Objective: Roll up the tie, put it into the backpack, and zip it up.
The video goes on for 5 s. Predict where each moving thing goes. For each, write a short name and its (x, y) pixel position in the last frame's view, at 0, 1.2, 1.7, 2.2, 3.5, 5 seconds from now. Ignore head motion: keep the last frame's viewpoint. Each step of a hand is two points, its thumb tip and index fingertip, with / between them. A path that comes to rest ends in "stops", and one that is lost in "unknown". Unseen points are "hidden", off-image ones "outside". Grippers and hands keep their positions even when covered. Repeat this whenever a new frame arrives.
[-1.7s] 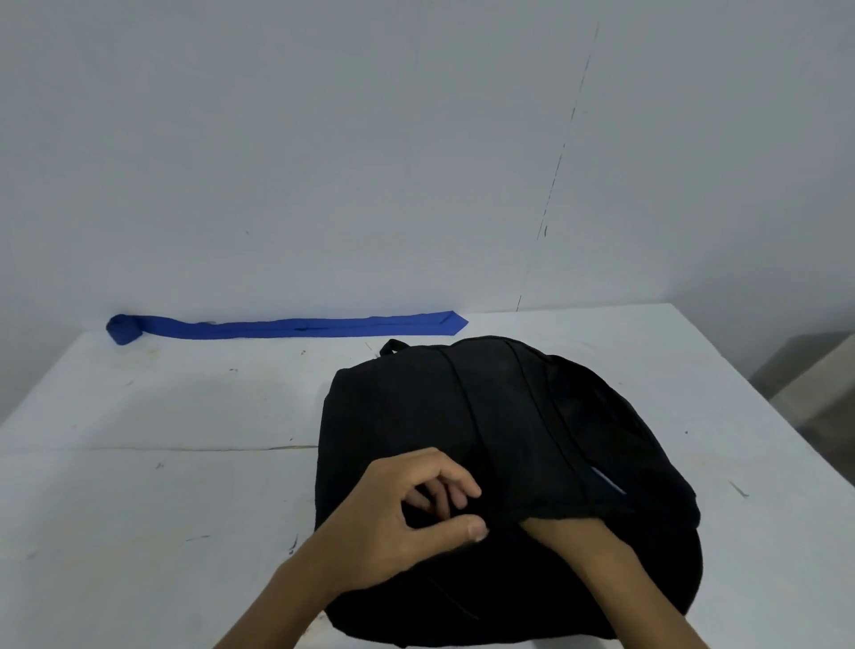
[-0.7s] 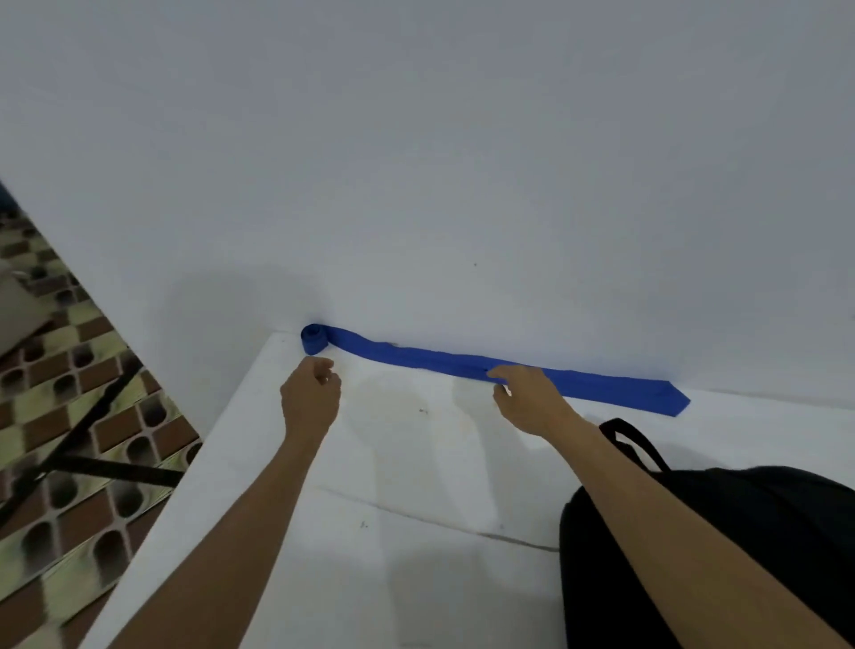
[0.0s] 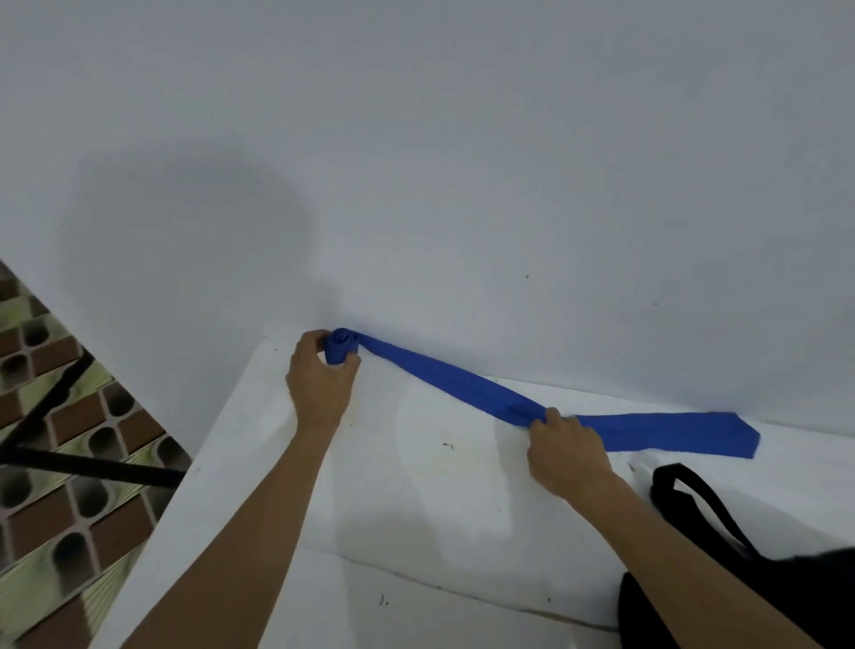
blue necktie: (514, 407) outside outside outside outside outside
left hand: (354, 350)/(333, 339) outside outside outside outside outside
right hand: (538, 436)/(538, 427) outside outside outside outside outside

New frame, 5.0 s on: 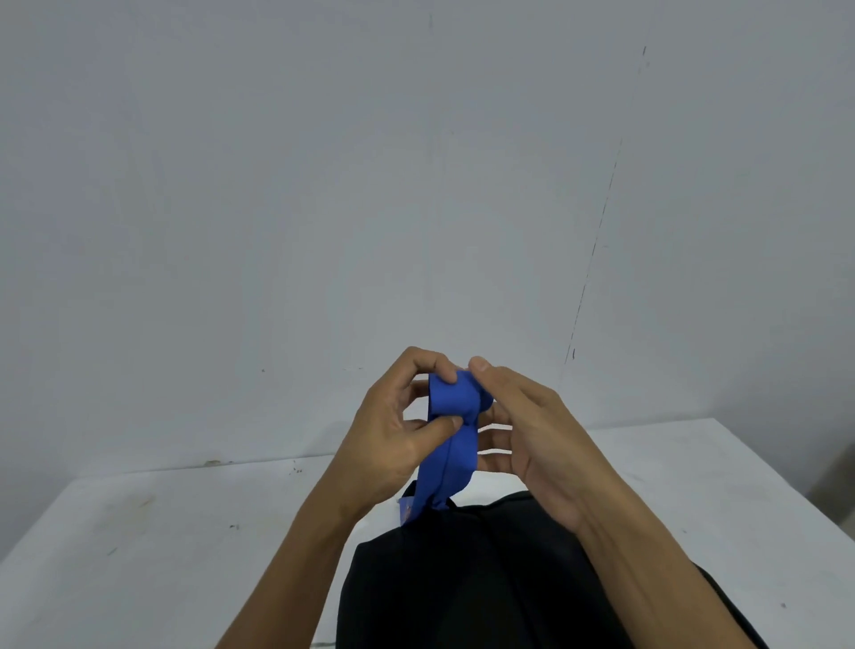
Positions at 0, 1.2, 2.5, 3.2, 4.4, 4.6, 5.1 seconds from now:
blue necktie: (454, 408) (447, 412) (455, 397) (440, 405) (458, 407) (456, 408) (452, 431)
left hand: (454, 414)/(454, 383) (438, 356)/(452, 379) (440, 369)/(461, 379) (445, 387)/(444, 353) (450, 375)/(460, 370) (459, 393)/(456, 370) (465, 404)/(453, 376)
right hand: (472, 362)/(445, 383) (460, 411)/(456, 371) (465, 391)/(469, 353) (472, 383)/(465, 350) (475, 400)/(477, 342) (475, 410)/(470, 362) (490, 425)/(467, 385)

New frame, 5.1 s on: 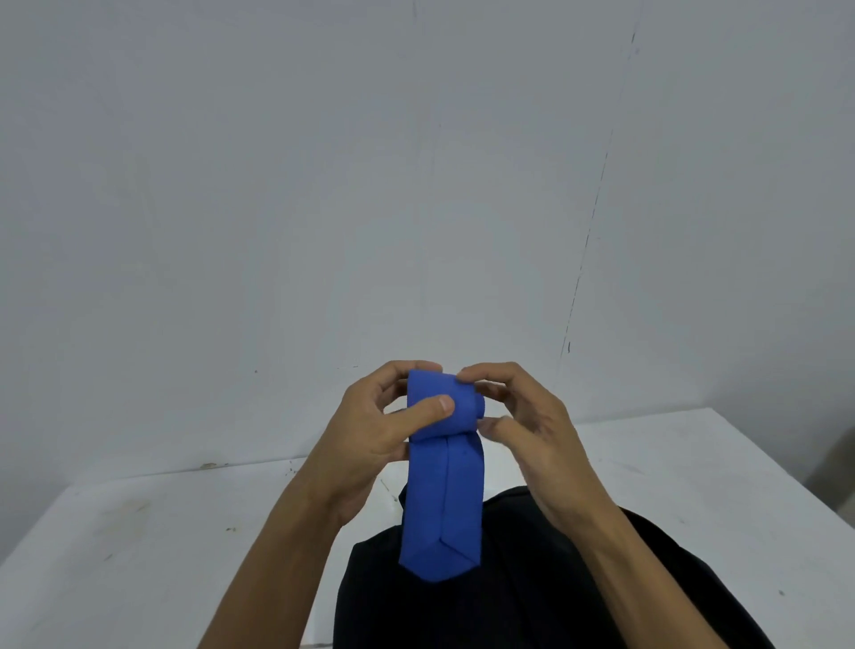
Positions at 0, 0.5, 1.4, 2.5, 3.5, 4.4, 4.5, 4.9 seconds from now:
blue necktie: (444, 428) (460, 435) (461, 427) (495, 496) outside hidden hidden hidden
black backpack: (514, 595) (514, 595) (514, 595) (514, 595) outside outside outside outside
left hand: (456, 401)/(444, 373) (459, 432)/(455, 390) (457, 389)/(460, 388) (511, 529)/(493, 467) outside outside outside outside
right hand: (483, 421)/(458, 381) (471, 388)/(464, 374) (472, 430)/(478, 387) (508, 516)/(515, 455) outside outside outside outside

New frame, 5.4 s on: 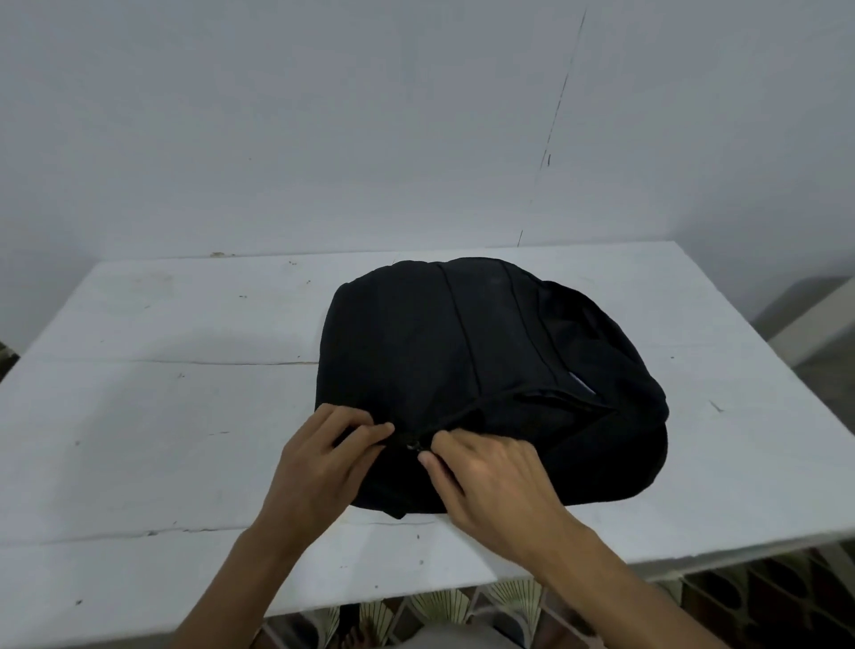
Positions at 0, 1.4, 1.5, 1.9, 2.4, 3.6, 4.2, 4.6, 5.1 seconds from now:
black backpack: (484, 381) (479, 391) (476, 384) (425, 376) (431, 375) (424, 363) (425, 359) (429, 358) (439, 354)
left hand: (377, 436)/(378, 424) (429, 352)/(344, 363) (399, 309)/(334, 306) (358, 265)/(362, 254) (358, 268)/(350, 265) (543, 461)/(540, 443) (551, 454)/(533, 447) (531, 459)/(525, 464) (323, 475)/(321, 480)
right hand: (430, 450)/(453, 469) (496, 272)/(491, 275) (507, 275)/(508, 281) (535, 300)/(518, 296) (514, 296)/(523, 300) (543, 460)/(538, 464) (548, 435)/(538, 467) (549, 423)/(544, 453) (491, 421)/(501, 405)

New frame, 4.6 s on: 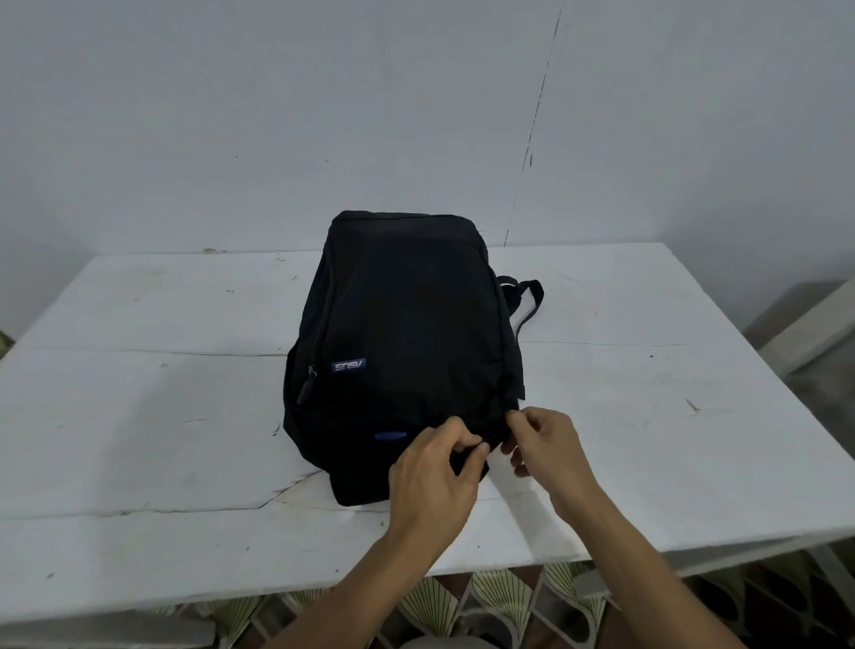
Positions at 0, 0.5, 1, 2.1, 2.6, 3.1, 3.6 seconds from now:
black backpack: (403, 351) (398, 344) (400, 342) hidden hidden (388, 175) (386, 178)
left hand: (485, 446)/(478, 450) (279, 456)/(276, 460) (272, 385)/(267, 388) unknown
right hand: (510, 413)/(504, 443) (447, 408)/(458, 393) (329, 448)/(342, 459) unknown

